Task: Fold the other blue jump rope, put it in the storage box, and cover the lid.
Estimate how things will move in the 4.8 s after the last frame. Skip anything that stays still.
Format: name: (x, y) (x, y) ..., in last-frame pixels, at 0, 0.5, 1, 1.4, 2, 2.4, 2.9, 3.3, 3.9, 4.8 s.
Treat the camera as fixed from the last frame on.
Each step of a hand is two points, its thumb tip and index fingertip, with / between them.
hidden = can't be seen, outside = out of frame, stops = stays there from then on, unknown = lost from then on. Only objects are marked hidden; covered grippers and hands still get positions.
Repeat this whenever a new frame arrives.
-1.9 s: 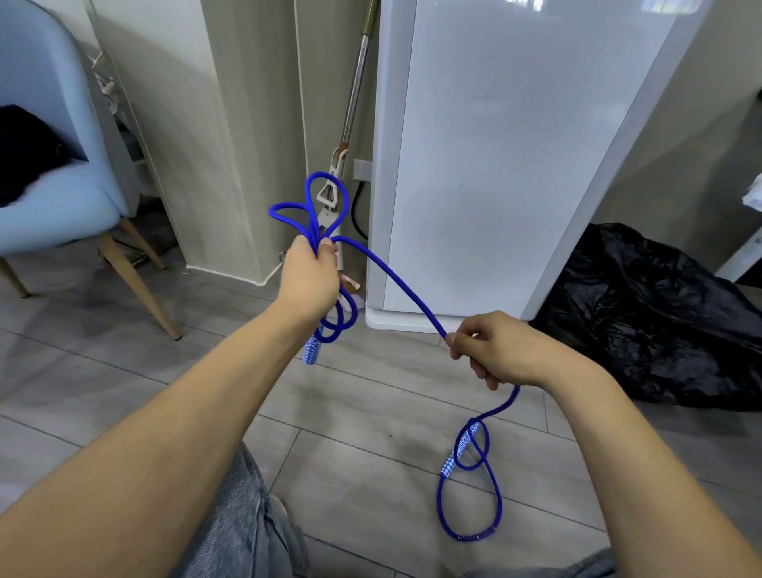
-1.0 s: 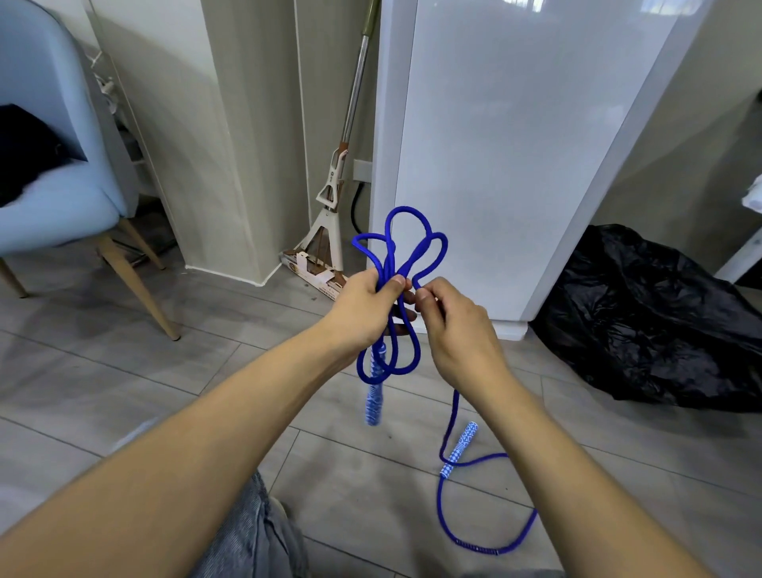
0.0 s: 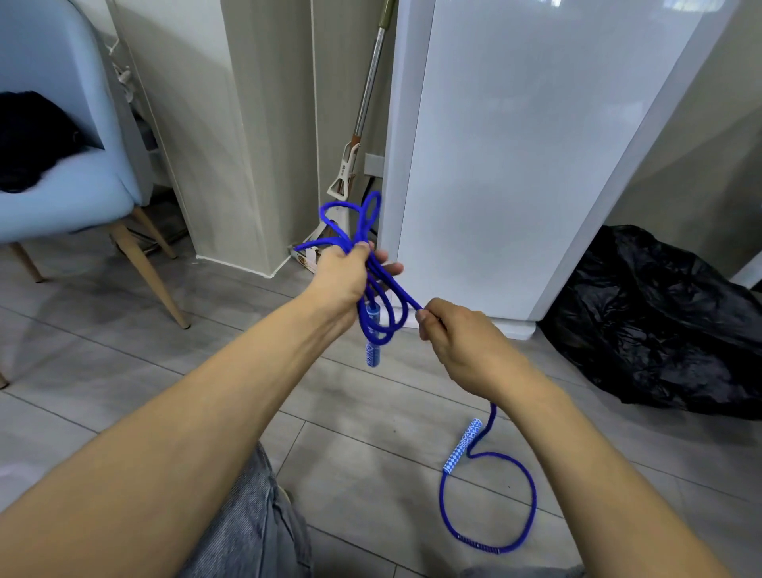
blue jump rope with patterned handles: (367, 265) (324, 252) (412, 282) (418, 293) (351, 261) (374, 283) (410, 292) (346, 260) (367, 260) (351, 249)
left hand: (359, 246)/(371, 249) (318, 233)/(328, 237) (419, 270)/(423, 278) (433, 289)/(432, 301) (349, 242)/(355, 253) (384, 271)/(394, 275) (423, 279)/(429, 293) (343, 238)/(353, 243) (381, 250)/(388, 256) (348, 239)/(352, 245)
right hand: (421, 313)/(425, 339) (491, 319)/(494, 338) (427, 304)/(429, 324) (441, 290)/(453, 306) (485, 286)/(485, 315) (483, 281)/(466, 300) (421, 294)/(408, 304) (421, 329)/(425, 362) (439, 300)/(440, 317) (486, 276)/(492, 298)

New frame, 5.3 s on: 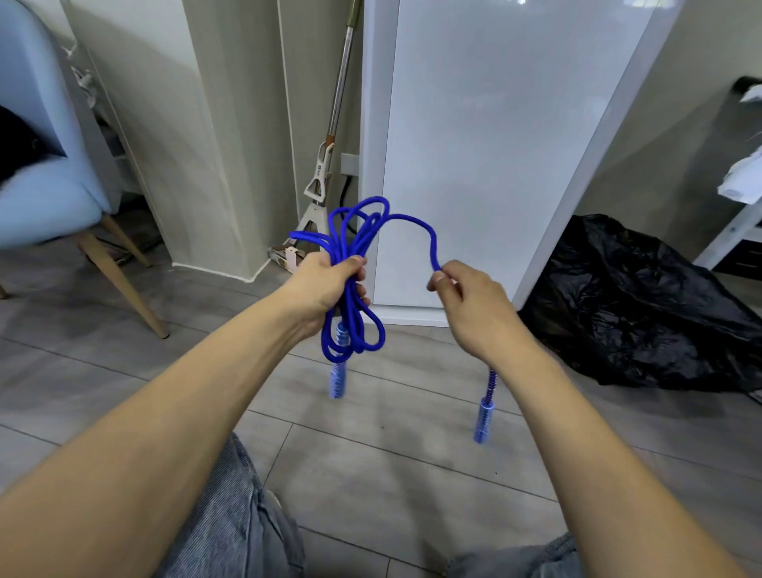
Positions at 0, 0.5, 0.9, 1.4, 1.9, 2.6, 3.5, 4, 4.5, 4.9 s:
blue jump rope with patterned handles: (350, 277) (381, 298) (374, 285) (334, 263) (430, 353) (358, 265) (429, 260) (389, 283) (439, 283) (376, 241)
left hand: (361, 261)/(367, 267) (388, 278)/(394, 288) (381, 270)/(383, 283) (341, 258)/(336, 264) (423, 363)/(429, 352) (362, 261)/(343, 253) (416, 269)/(414, 255) (387, 282)/(393, 266) (420, 281)/(424, 275) (374, 245)/(366, 233)
right hand: (440, 271)/(433, 290) (394, 296)/(398, 310) (399, 288)/(408, 305) (442, 292)/(430, 304) (455, 262)/(459, 262) (411, 317)/(395, 326) (445, 281)/(430, 297) (412, 309)/(397, 325) (447, 304)/(453, 304) (398, 308)/(375, 316)

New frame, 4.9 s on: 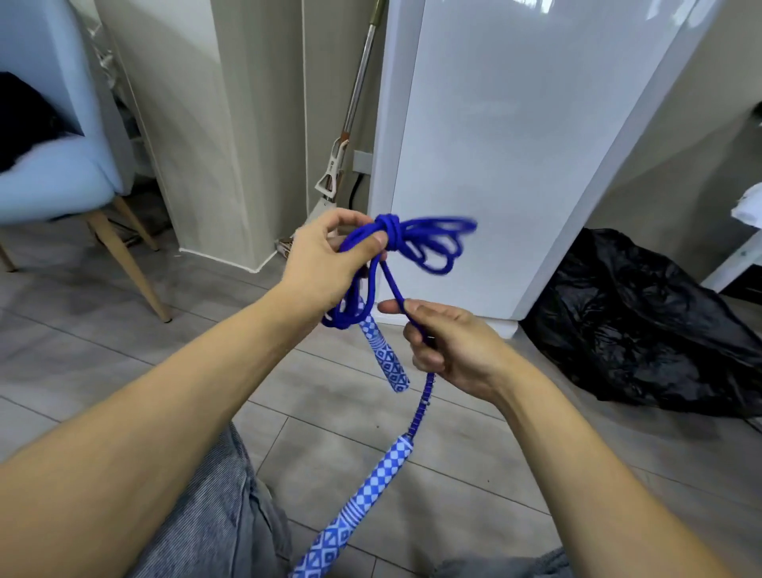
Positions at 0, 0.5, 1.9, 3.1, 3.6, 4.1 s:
blue jump rope with patterned handles: (387, 238) (426, 340) (391, 265) (411, 255) (408, 247) (391, 246)
left hand: (386, 243)/(377, 230) (415, 332)/(425, 317) (398, 279)/(401, 271) (412, 278)/(423, 260) (411, 266)/(421, 250) (398, 259)/(393, 243)
right hand: (405, 307)/(381, 313) (444, 294)/(452, 301) (457, 254)/(459, 258) (468, 287)/(466, 297) (429, 301)/(434, 309) (392, 310)/(388, 304)

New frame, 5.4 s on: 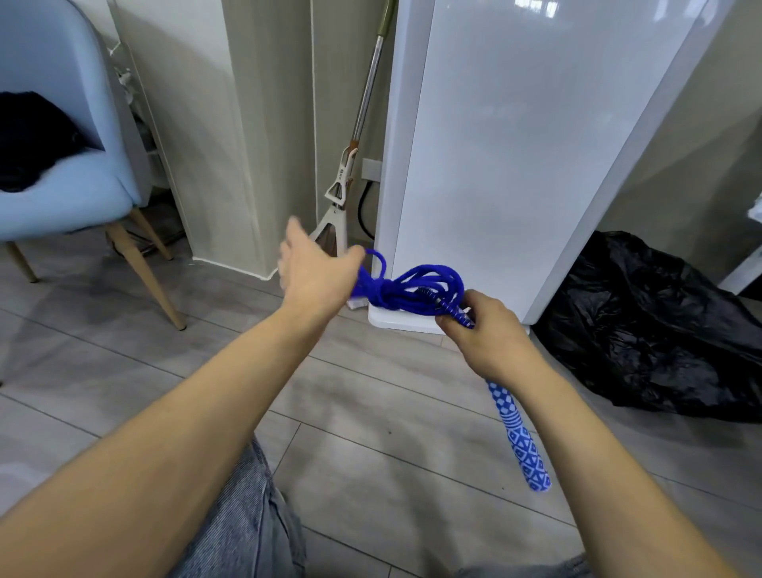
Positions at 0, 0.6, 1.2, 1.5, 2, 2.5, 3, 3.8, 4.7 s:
blue jump rope with patterned handles: (399, 292) (415, 318) (371, 293) (349, 274) (373, 279) (332, 254) (180, 246) (2, 555) outside
left hand: (370, 260)/(335, 223) (437, 323)/(441, 307) (382, 267)/(381, 275) (345, 249)/(352, 264) (374, 247)/(392, 255) (324, 233)/(338, 237) (56, 365)/(58, 323) outside outside/(20, 577)
right hand: (440, 312)/(448, 313) (462, 297)/(469, 308) (448, 343)/(454, 338) (453, 346)/(456, 349) (377, 296)/(388, 251) (325, 294)/(335, 245) (159, 291)/(160, 245) outside (32, 549)/(14, 529)

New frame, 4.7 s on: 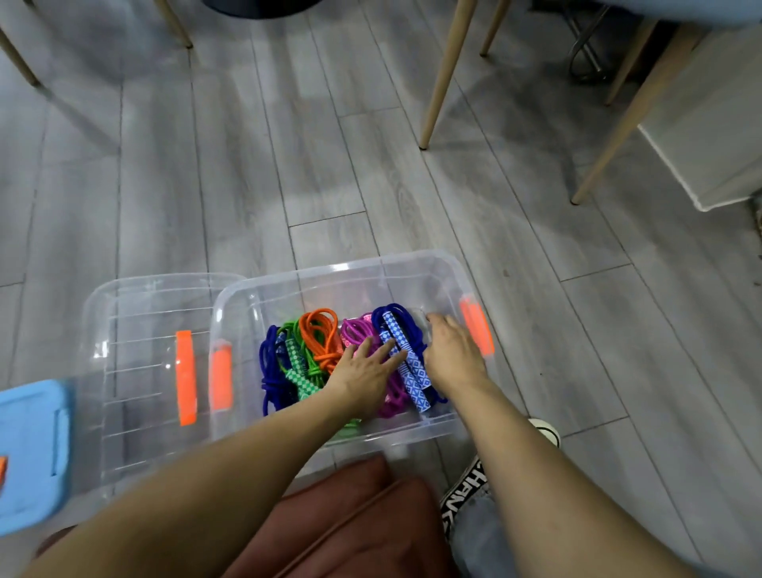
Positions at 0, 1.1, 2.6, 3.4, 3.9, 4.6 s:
blue jump rope with patterned handles: (405, 355) (406, 353) (406, 353) (406, 353) (443, 341) (653, 373)
clear lid with orange handle: (173, 379) (177, 390) (323, 343) (345, 350) (396, 316) (641, 331)
clear storage box with orange latches: (355, 355) (355, 355) (355, 355) (340, 376) (393, 338) (652, 348)
left hand: (385, 382)/(407, 344) (95, 375)/(94, 351) (388, 442)/(379, 406) (253, 431)/(238, 389) (309, 361)/(300, 322) (547, 334)/(546, 291)
right hand: (436, 346)/(429, 314) (259, 379)/(248, 340) (456, 351)/(467, 330) (481, 396)/(494, 351) (538, 391)/(544, 323) outside

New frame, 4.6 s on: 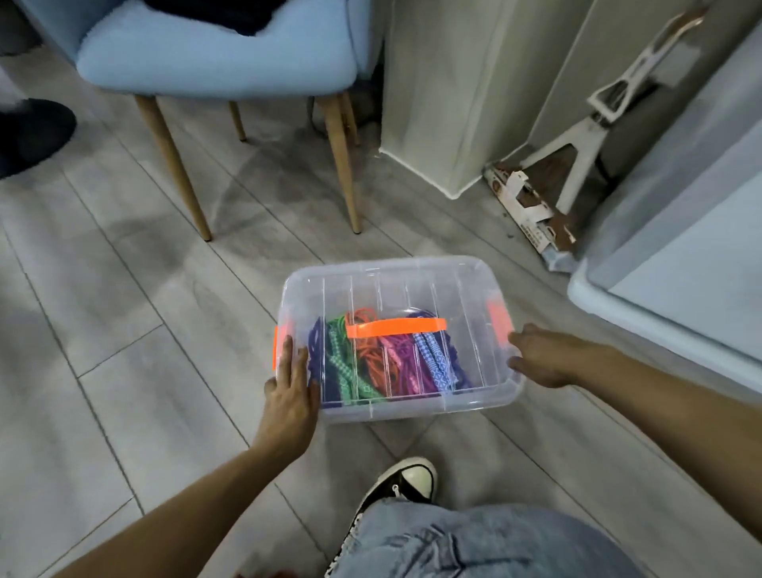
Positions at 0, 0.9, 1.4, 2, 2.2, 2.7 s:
blue jump rope with patterned handles: (437, 355) (621, 426) (750, 522) outside stops
clear lid with orange handle: (396, 331) (594, 377) (723, 455) (725, 455) (729, 455) (732, 451)
clear storage box with orange latches: (396, 346) (614, 396) (756, 483) (760, 482) outside (760, 477)
left hand: (313, 377)/(298, 339) (487, 366)/(480, 375) (593, 406)/(573, 411) (605, 383)/(587, 366) (608, 384)/(591, 368) (612, 388)/(595, 361)
right hand: (509, 356)/(511, 344) (721, 488)/(710, 485) outside outside outside outside

